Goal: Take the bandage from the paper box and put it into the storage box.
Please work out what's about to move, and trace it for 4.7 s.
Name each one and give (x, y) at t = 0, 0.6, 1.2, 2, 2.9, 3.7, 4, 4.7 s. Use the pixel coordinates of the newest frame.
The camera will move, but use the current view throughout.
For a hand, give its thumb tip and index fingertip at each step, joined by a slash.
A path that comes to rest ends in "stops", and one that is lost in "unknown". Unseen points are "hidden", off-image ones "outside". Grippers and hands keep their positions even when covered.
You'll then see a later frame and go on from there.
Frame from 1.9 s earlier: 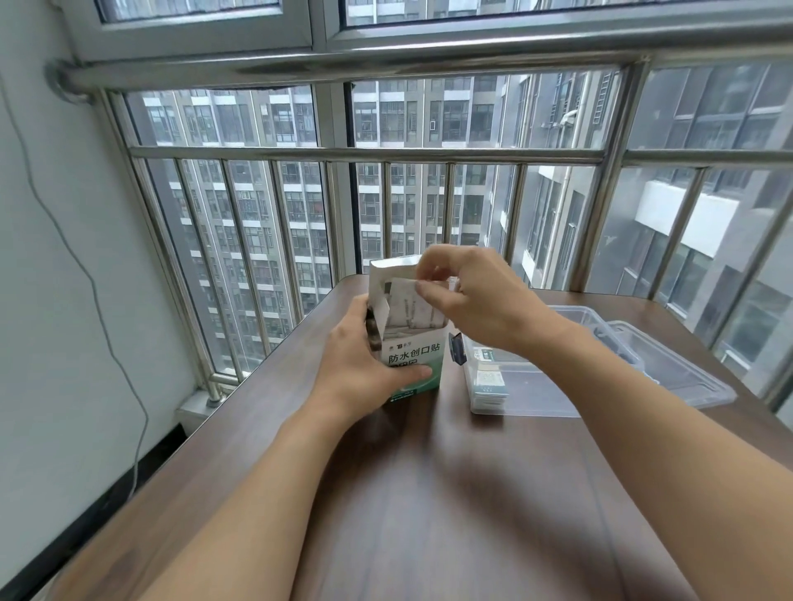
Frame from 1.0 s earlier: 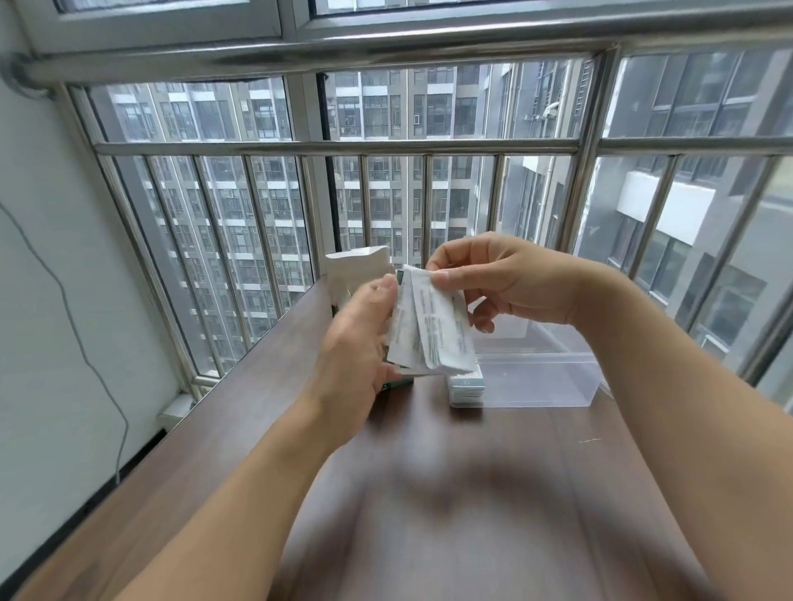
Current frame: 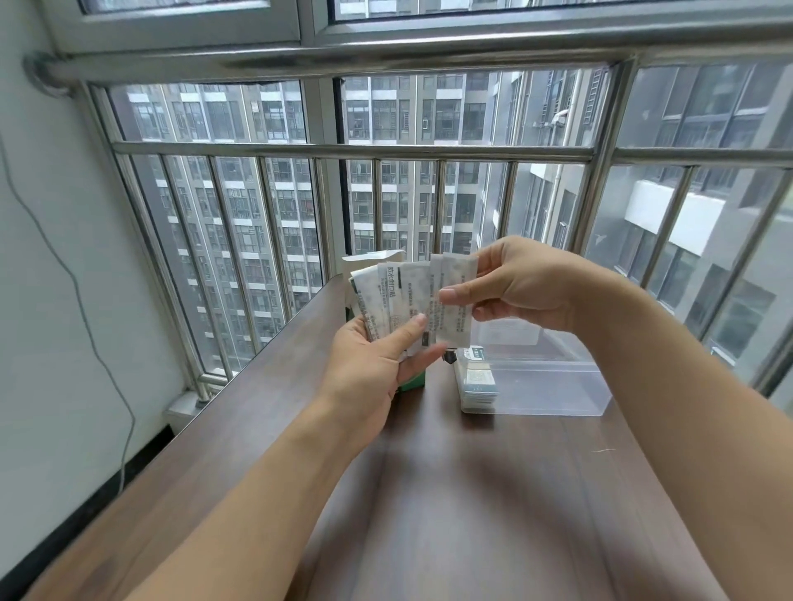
bunch of green and white wrapped bandages: (413, 304) (414, 316) (413, 311) (389, 310) (395, 305) (411, 317) (411, 312) (415, 305)
left hand: (424, 314)/(423, 296) (435, 318)/(446, 301) (433, 322)/(427, 304) (414, 306)/(427, 299) (413, 308)/(411, 293) (422, 305)/(447, 315) (435, 308)/(438, 305) (405, 299)/(430, 297)
right hand: (447, 302)/(441, 300) (443, 313)/(436, 291) (461, 316)/(459, 307) (435, 340)/(420, 319) (429, 304)/(429, 305) (441, 308)/(430, 304) (446, 297)/(443, 293) (442, 293)/(430, 285)

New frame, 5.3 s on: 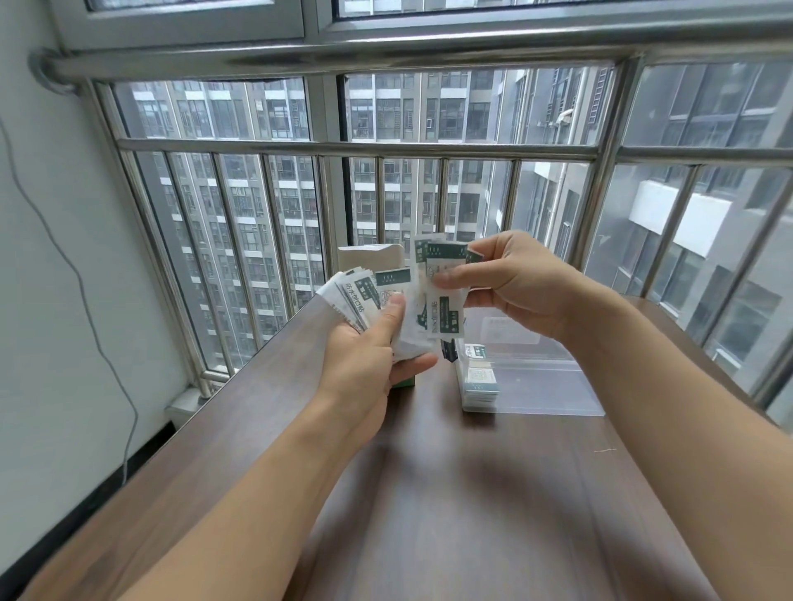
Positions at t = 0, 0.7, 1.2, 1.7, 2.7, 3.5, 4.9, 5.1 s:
bunch of green and white wrapped bandages: (409, 299) (396, 307) (395, 305) (387, 308) (401, 308) (398, 292) (404, 295) (403, 297)
left hand: (403, 295)/(415, 293) (417, 315)/(425, 309) (414, 305)/(413, 292) (422, 294)/(434, 290) (391, 282)/(420, 283) (381, 283)/(396, 275) (385, 288)/(399, 284) (389, 291)/(409, 294)
right hand: (444, 288)/(434, 280) (443, 313)/(426, 300) (430, 309)/(415, 286) (388, 255)/(384, 282) (386, 272)/(391, 282) (399, 258)/(401, 268) (404, 265)/(408, 270) (394, 266)/(395, 285)

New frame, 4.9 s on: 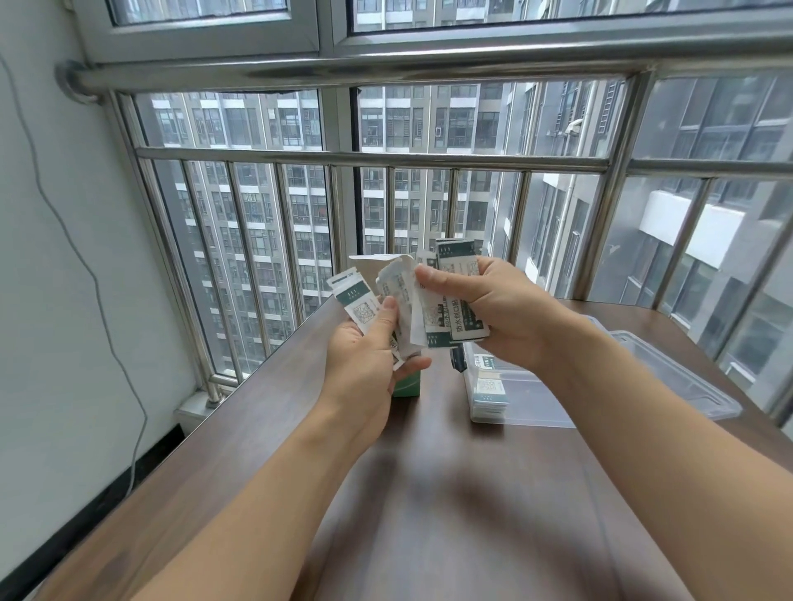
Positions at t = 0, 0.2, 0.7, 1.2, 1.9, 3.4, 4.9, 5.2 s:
bunch of green and white wrapped bandages: (415, 305) (414, 307) (407, 308) (408, 303) (404, 313) (409, 306) (423, 334) (412, 331)
left hand: (396, 297)/(410, 294) (400, 300)/(419, 304) (403, 292)/(429, 296) (402, 297)/(414, 284) (384, 283)/(435, 297) (391, 287)/(415, 293) (461, 348)/(463, 331) (449, 342)/(456, 346)
right hand: (415, 275)/(419, 280) (406, 276)/(406, 295) (409, 273)/(405, 297) (408, 281)/(406, 289) (389, 273)/(407, 267) (404, 281)/(402, 287) (374, 306)/(390, 302) (378, 324)/(370, 306)

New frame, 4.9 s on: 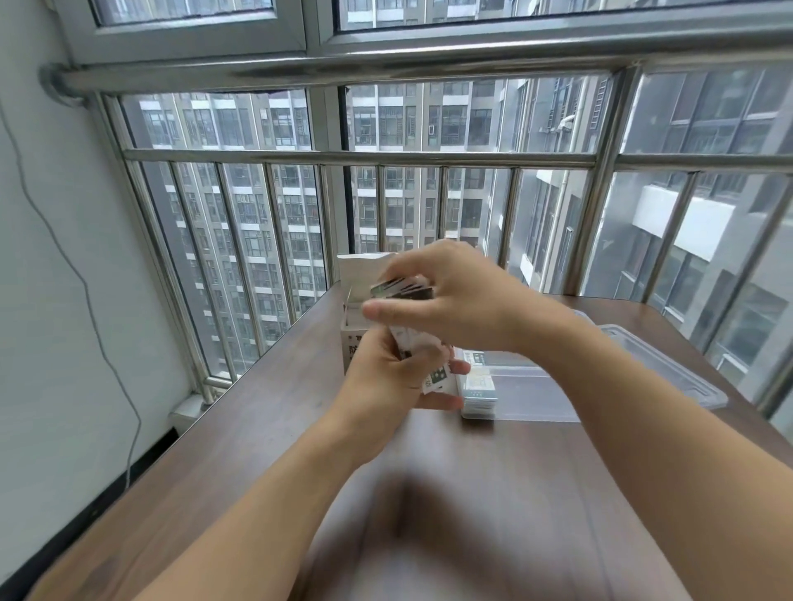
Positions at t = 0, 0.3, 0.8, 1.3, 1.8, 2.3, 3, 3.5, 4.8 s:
bunch of green and white wrapped bandages: (410, 332) (401, 331) (420, 345) (433, 349) (425, 340) (427, 344) (458, 310) (527, 362) (510, 383)
left hand: (449, 346)/(451, 328) (438, 339)/(444, 343) (448, 319)/(447, 335) (472, 353)/(445, 333) (445, 352)/(429, 328) (450, 363)/(432, 336) (479, 351)/(439, 318) (490, 411)/(488, 347) (489, 414)/(488, 356)
right hand: (360, 305)/(376, 300) (365, 323)/(358, 305) (386, 290)/(388, 304) (401, 325)/(408, 330) (407, 310)/(400, 317) (404, 326)/(396, 327) (443, 278)/(448, 285) (504, 343)/(514, 344) (502, 404)/(476, 344)

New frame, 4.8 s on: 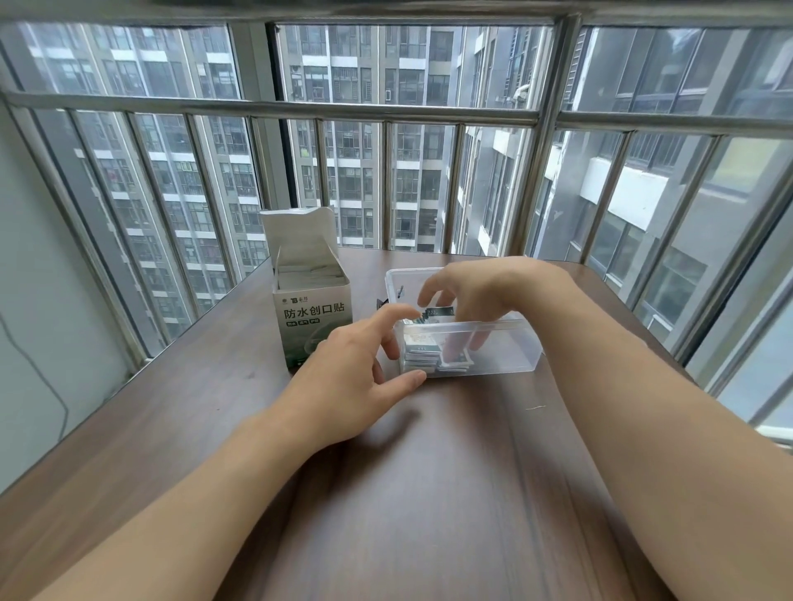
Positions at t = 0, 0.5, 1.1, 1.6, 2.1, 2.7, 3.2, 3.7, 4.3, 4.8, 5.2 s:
green and white paper bandage box: (311, 304) (311, 304) (311, 304) (311, 304) (311, 304) (311, 304) (311, 304) (318, 304) (326, 293) stops
left hand: (426, 374)/(425, 315) (427, 373)/(425, 318) (427, 374)/(424, 319) (428, 373)/(424, 317) (428, 372)/(424, 317) (427, 371)/(423, 315) (424, 350)/(415, 283) (351, 350)/(277, 257) (342, 342)/(322, 282) (352, 343)/(328, 285) (350, 345)/(328, 283)
right hand: (441, 364)/(418, 306) (435, 344)/(421, 320) (436, 342)/(427, 332) (415, 322)/(417, 316) (411, 342)/(401, 310) (411, 334)/(405, 317) (411, 281)/(404, 267) (333, 265)/(305, 264) (345, 272)/(334, 275) (354, 282)/(350, 290) (351, 300)/(335, 297)

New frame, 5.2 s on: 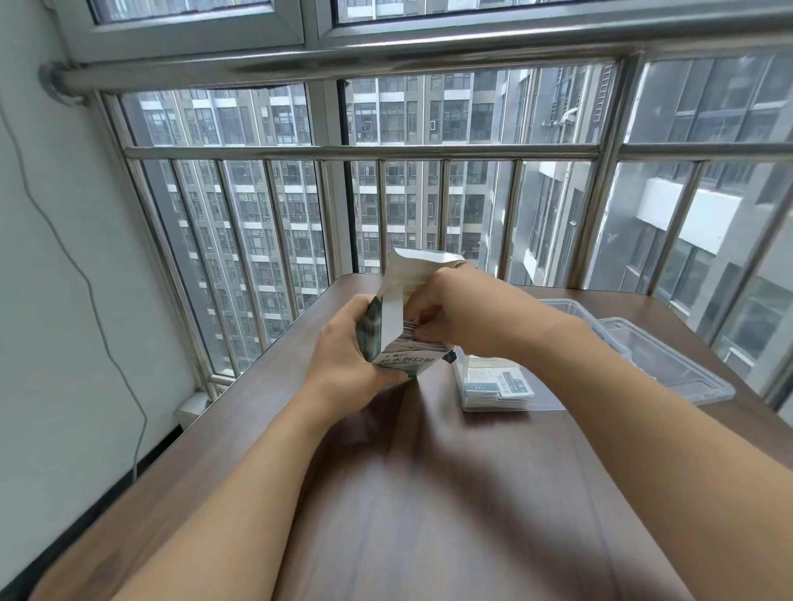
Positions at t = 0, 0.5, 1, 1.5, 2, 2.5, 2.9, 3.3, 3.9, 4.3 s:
green and white paper bandage box: (400, 331) (401, 329) (403, 329) (402, 331) (404, 331) (370, 332) (358, 309) stops
small bunch of white wrapped bandages: hidden hidden hidden hidden (417, 301) (427, 265) (445, 327) (433, 332) (439, 329) (426, 315)
left hand: (415, 375)/(396, 315) (411, 376)/(393, 315) (420, 372)/(398, 316) (417, 373)/(400, 316) (413, 380)/(396, 318) (376, 337)/(334, 273) (459, 327)/(432, 286) (449, 330)/(462, 334) (461, 331)/(464, 326) (436, 313)/(455, 310)
right hand: (417, 332)/(402, 329) (421, 322)/(408, 322) (422, 315)/(408, 310) (426, 337)/(407, 331) (416, 300)/(407, 291) (458, 259)/(451, 268) (457, 306)/(459, 321) (465, 324)/(447, 312) (433, 277)/(441, 285) (455, 302)/(439, 291)

